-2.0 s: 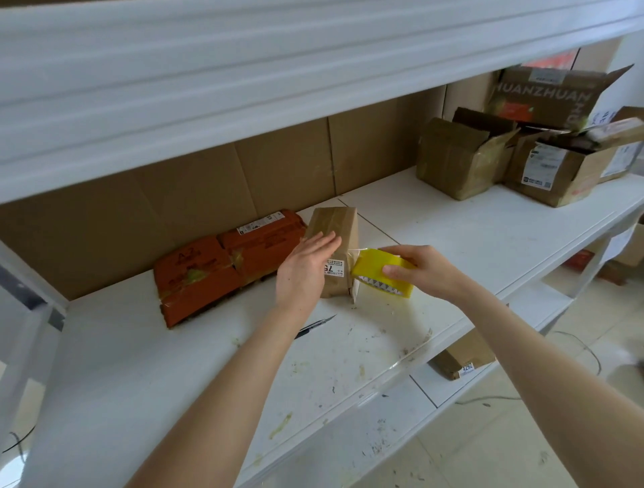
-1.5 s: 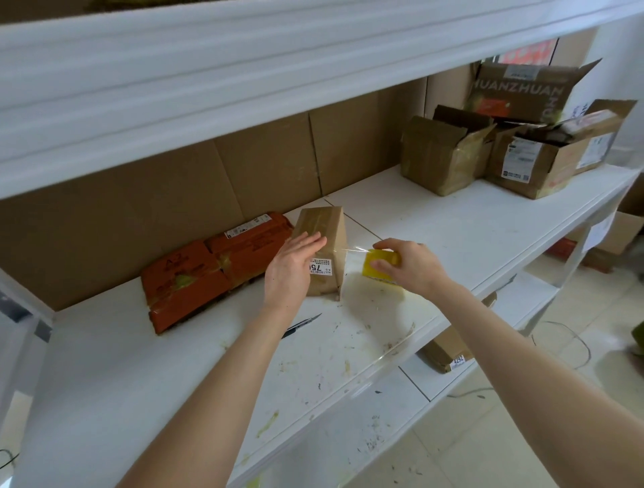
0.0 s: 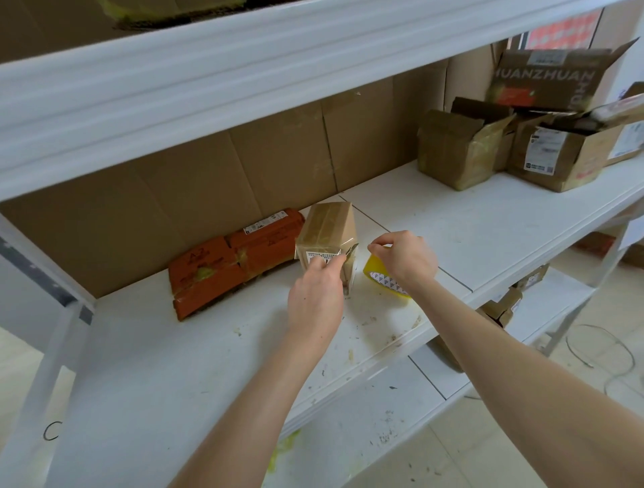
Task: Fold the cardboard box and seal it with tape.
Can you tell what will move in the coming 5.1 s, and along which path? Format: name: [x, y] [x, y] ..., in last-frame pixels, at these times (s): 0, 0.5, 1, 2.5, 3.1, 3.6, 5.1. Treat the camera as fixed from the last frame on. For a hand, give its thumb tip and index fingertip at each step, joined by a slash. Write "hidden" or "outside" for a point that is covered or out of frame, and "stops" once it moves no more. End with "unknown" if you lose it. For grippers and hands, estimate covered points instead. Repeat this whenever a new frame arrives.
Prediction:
small brown cardboard box: [327, 238] [327, 238] [327, 238] [327, 238] [327, 238] [327, 238] [309, 240]
yellow tape roll: [385, 276] [384, 276] [391, 281] [393, 262] [402, 262] [401, 258] [412, 268]
slim utility knife: [348, 253] hidden hidden [254, 322] stops
left hand: [329, 270]/[341, 247] [328, 267]/[340, 252] [323, 295]/[335, 286] [340, 230]/[346, 227] [385, 227]/[386, 228] [386, 223]/[385, 218] [304, 252]/[304, 241]
right hand: [375, 241]/[369, 246] [375, 239]/[368, 245] [380, 238]/[374, 243] [386, 231]/[384, 227] [397, 236]/[394, 228] [397, 231]/[396, 222] [328, 259]/[338, 253]

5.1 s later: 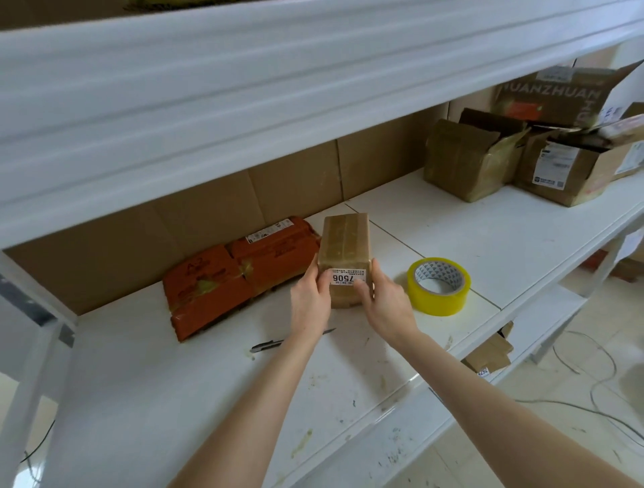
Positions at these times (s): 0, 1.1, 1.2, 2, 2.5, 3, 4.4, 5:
small brown cardboard box: [345, 258] [359, 270] [358, 270] [360, 275] [359, 277] [371, 265] [370, 275] [367, 280]
yellow tape roll: [438, 286] [438, 286] [438, 286] [438, 286] [438, 286] [438, 286] [437, 282] [427, 234]
left hand: [327, 268]/[325, 255] [353, 280]/[331, 254] [343, 275]/[331, 254] [320, 259]/[324, 252] [328, 260]/[328, 274] [376, 277]/[359, 237] [360, 274]/[368, 241] [401, 232]/[380, 191]
right hand: [355, 276]/[363, 268] [356, 281]/[377, 259] [361, 272]/[375, 259] [366, 254]/[365, 256] [350, 288]/[365, 256] [389, 225]/[407, 211] [424, 294]/[422, 278] [412, 240]/[415, 232]

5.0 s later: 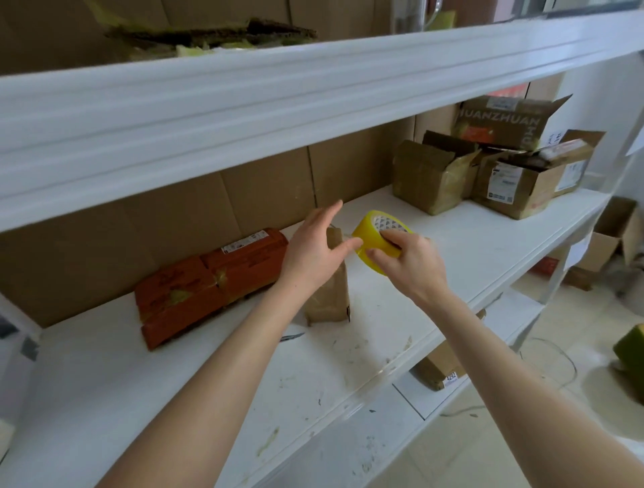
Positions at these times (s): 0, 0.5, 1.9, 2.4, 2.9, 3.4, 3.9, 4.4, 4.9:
small brown cardboard box: [329, 287] [329, 287] [329, 287] [329, 287] [313, 263] [319, 266] stops
yellow tape roll: [381, 240] [366, 254] [365, 267] [354, 273] [352, 277] [362, 283] [371, 286] [373, 295] [377, 298]
slim utility knife: [290, 337] [290, 337] [290, 337] [290, 337] [290, 337] [290, 337] [290, 337] [285, 342] [322, 302]
left hand: [359, 238]/[342, 202] [325, 224]/[327, 229] [273, 261]/[276, 266] [284, 265]/[290, 266] [318, 269]/[324, 250] [328, 267]/[320, 255] [326, 265]/[319, 253] [270, 338]/[273, 338] [312, 311]/[314, 297]
right hand: [370, 246]/[373, 239] [363, 260]/[378, 267] [358, 258]/[361, 249] [346, 262]/[346, 255] [338, 268]/[343, 258] [355, 280]/[361, 277] [361, 275]/[365, 263] [360, 277]/[359, 269] [362, 267]/[359, 273]

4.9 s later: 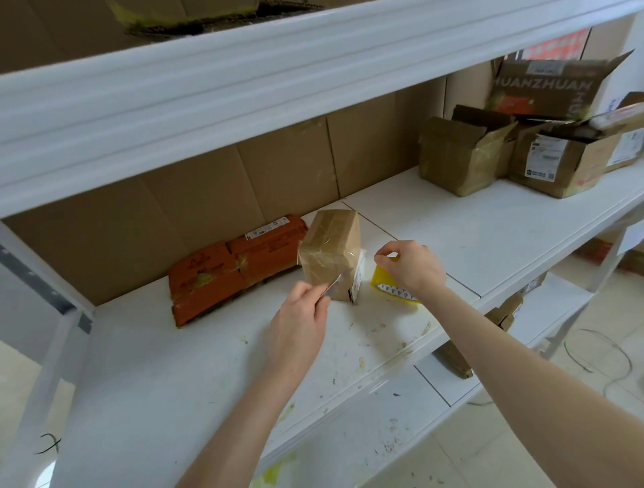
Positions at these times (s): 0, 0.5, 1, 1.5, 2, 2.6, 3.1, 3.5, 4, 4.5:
small brown cardboard box: [331, 254] [331, 254] [331, 254] [331, 254] [331, 254] [331, 254] [331, 254] [320, 247] [324, 269] [327, 269]
yellow tape roll: [394, 283] [388, 283] [394, 279] [395, 283] [393, 278] [389, 257] [421, 273] stops
slim utility knife: [331, 285] [319, 301] [309, 315] [299, 327] [251, 335] stops
left hand: [325, 294]/[328, 280] [335, 276]/[349, 262] [331, 286]/[345, 275] [283, 317]/[293, 311] [366, 247]/[370, 244] [371, 240]/[355, 243] [291, 260]/[293, 239] [307, 253]/[296, 235] [304, 277]/[308, 259] [329, 278]/[309, 252]
right hand: [379, 251]/[375, 257] [379, 251]/[374, 257] [387, 244]/[381, 249] [384, 244]/[385, 248] [382, 256]/[378, 247] [380, 246]/[377, 236] [355, 260]/[360, 239] [328, 270]/[340, 250] [366, 272]/[344, 250] [329, 283]/[348, 257]

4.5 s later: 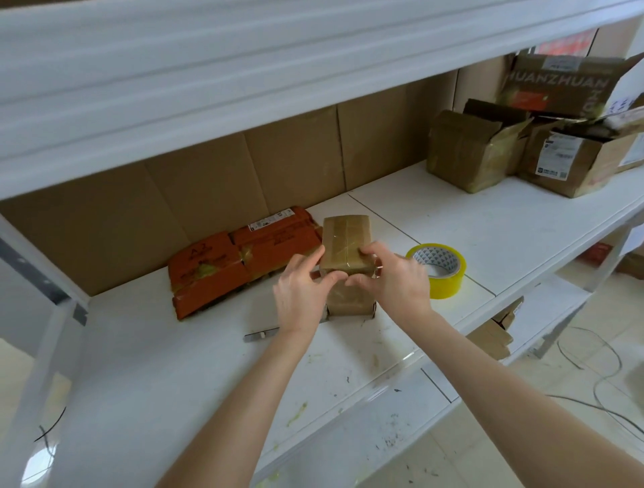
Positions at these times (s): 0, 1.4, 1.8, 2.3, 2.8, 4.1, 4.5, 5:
small brown cardboard box: [348, 264] [345, 264] [343, 263] [342, 261] [342, 259] [507, 145] [546, 162] [546, 169]
left hand: [344, 273]/[324, 245] [314, 247]/[319, 260] [331, 266]/[314, 240] [320, 263]/[310, 243] [318, 246]/[326, 263] [524, 153]/[498, 139] [575, 181]/[548, 169] [573, 194]/[556, 182]
right hand: [345, 278]/[365, 252] [372, 250]/[366, 238] [359, 274]/[365, 238] [357, 265]/[364, 230] [354, 242]/[362, 226] [525, 166]/[520, 151] [580, 166]/[571, 155] [580, 186]/[578, 167]

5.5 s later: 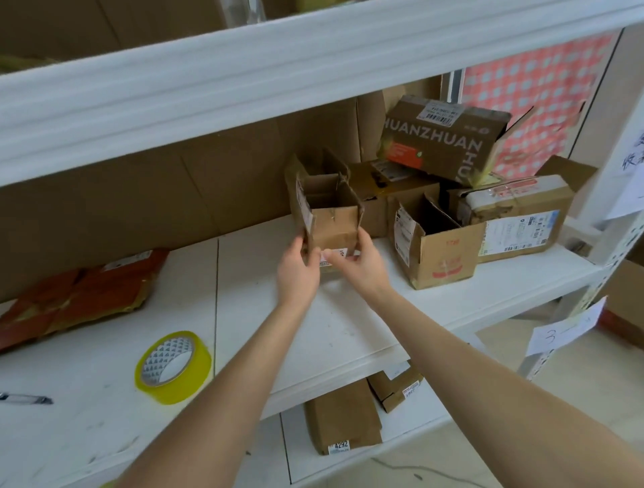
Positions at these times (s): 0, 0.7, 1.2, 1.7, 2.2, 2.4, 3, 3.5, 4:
small brown cardboard box: [330, 221] [356, 247] stops
orange cardboard box: [79, 298] [79, 298] [79, 298] [79, 298] [79, 298] [86, 299] [92, 294] [82, 291] [96, 295]
left hand: [315, 247]/[303, 234] [289, 298]/[285, 273] [182, 305]/[182, 279] [69, 336]/[72, 309] [45, 340]/[48, 318] [28, 332]/[26, 312] outside outside outside
right hand: [323, 250]/[349, 228] [333, 291]/[343, 266] [214, 300]/[223, 276] [102, 331]/[113, 306] [87, 331]/[103, 308] [95, 314]/[123, 294] [116, 282]/[127, 278] [54, 262]/[76, 279] [67, 276]/[117, 273]

